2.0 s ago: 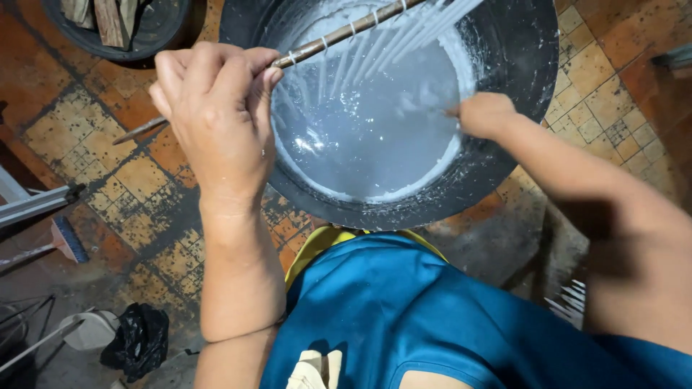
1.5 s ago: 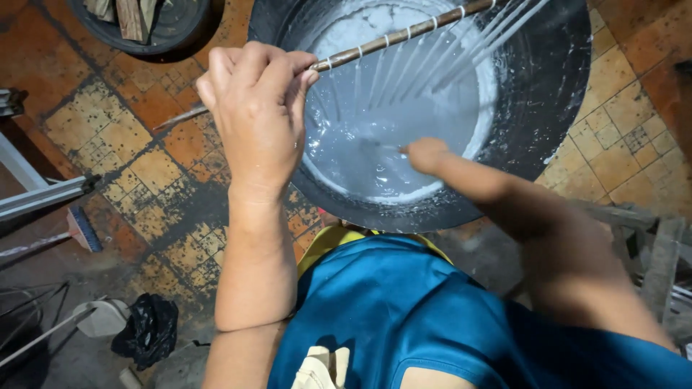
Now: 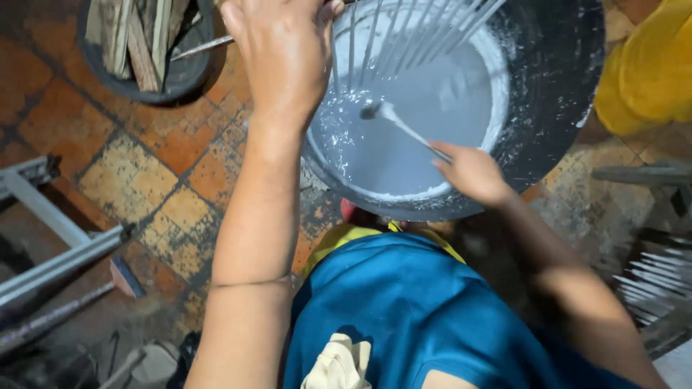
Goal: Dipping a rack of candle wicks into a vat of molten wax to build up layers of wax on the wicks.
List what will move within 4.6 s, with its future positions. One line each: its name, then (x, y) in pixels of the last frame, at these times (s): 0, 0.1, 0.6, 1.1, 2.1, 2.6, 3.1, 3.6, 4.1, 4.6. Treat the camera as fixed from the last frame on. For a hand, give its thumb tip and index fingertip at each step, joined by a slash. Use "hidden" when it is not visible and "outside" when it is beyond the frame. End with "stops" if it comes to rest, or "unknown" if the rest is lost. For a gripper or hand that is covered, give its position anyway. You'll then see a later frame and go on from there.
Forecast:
wooden rod with hanging candle wicks: (389, 27) (399, 22) (439, 34) (433, 101) (410, 82) (425, 29) outside outside outside (434, 87)
wax-coated metal ladle: (405, 128) (434, 132) (535, 125) (570, 42) (593, 43) (633, 48) (655, 48) (666, 50) (672, 51) (670, 72)
left hand: (330, 9)/outside outside (393, 42)/(388, 40) (394, 113)/(390, 116) (378, 96)/(376, 100) (385, 39)/(379, 43) outside outside outside (392, 103)/(384, 103)
right hand: (435, 164)/(431, 145) (468, 184)/(470, 160) (517, 215)/(514, 206) (536, 140)/(540, 133) (541, 134)/(546, 127) (554, 141)/(556, 132) (563, 143)/(562, 134) (567, 140)/(563, 134) (569, 146)/(563, 136) (571, 159)/(558, 147)

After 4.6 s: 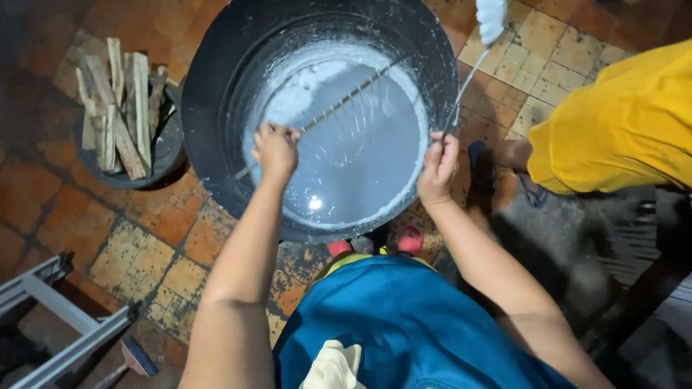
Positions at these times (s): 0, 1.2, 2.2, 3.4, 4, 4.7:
wooden rod with hanging candle wicks: (330, 113) (309, 91) (218, 23) (256, 55) (246, 68) (236, 72)
wax-coated metal ladle: (483, 54) (484, 51) (412, 62) (360, 70) (362, 134) (379, 164)
left hand: (296, 135)/(291, 137) (276, 112)/(272, 115) (152, 32)/(152, 35) (211, 101)/(206, 105) (209, 106)/(205, 105) (202, 107)/(194, 103)
right hand: (439, 146)/(431, 138) (435, 144)/(429, 135) (436, 123)/(436, 113) (393, 72)/(376, 76) (394, 126)/(374, 135) (403, 145)/(394, 155)

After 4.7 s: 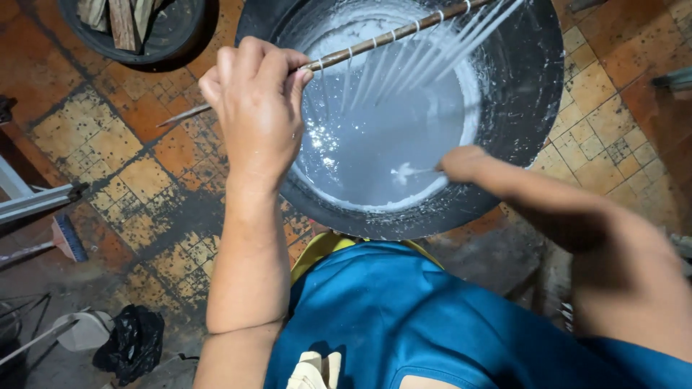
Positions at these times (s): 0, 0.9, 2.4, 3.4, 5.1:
wooden rod with hanging candle wicks: (373, 49) (358, 44) (431, 3) (396, 112) outside
wax-coated metal ladle: (416, 171) (380, 184) (510, 152) (557, 108) (584, 99)
left hand: (310, 69)/(304, 61) (300, 58)/(291, 52) outside (359, 116)/(355, 120) outside
right hand: (451, 165)/(434, 169) (408, 182)/(399, 184) (467, 234)/(462, 223) (489, 178)/(489, 168) (500, 179)/(499, 169)

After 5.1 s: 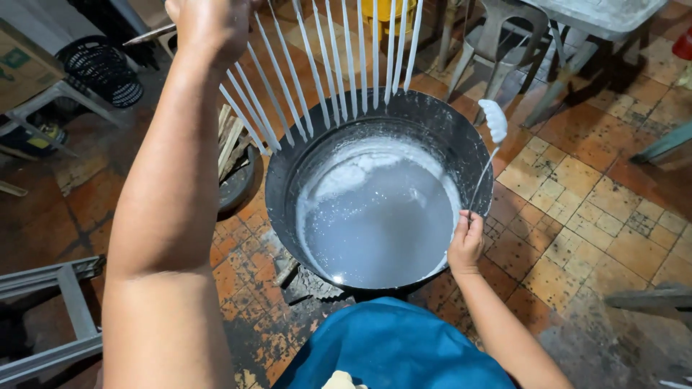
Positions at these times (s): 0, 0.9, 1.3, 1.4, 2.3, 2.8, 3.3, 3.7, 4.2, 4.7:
wooden rod with hanging candle wicks: (319, 59) (337, 99) (334, 117) (334, 119) (346, 124) (340, 128) (343, 134) (375, 155) (389, 193) (393, 208)
wax-coated metal ladle: (494, 149) (462, 8) (469, 27) (473, 29) (486, 58) (490, 61) (493, 73) (520, 124) (547, 174) (529, 168)
left hand: outside (279, 94)/(280, 98) (292, 119)/(291, 120) (294, 118)/(292, 113) (314, 114)/(309, 109) (264, 117)/(264, 113) (291, 132)/(280, 114) (325, 162)/(323, 154) (346, 200)/(344, 198) (357, 215)/(355, 213)
right hand: (465, 219)/(463, 213) (487, 24)/(464, 70) (483, 54)/(482, 90) (486, 56)/(485, 91) (497, 71)/(494, 104) (501, 71)/(499, 104) (502, 77)/(497, 101) (500, 110)/(495, 130) (516, 199)/(530, 185) (488, 213)/(500, 195)

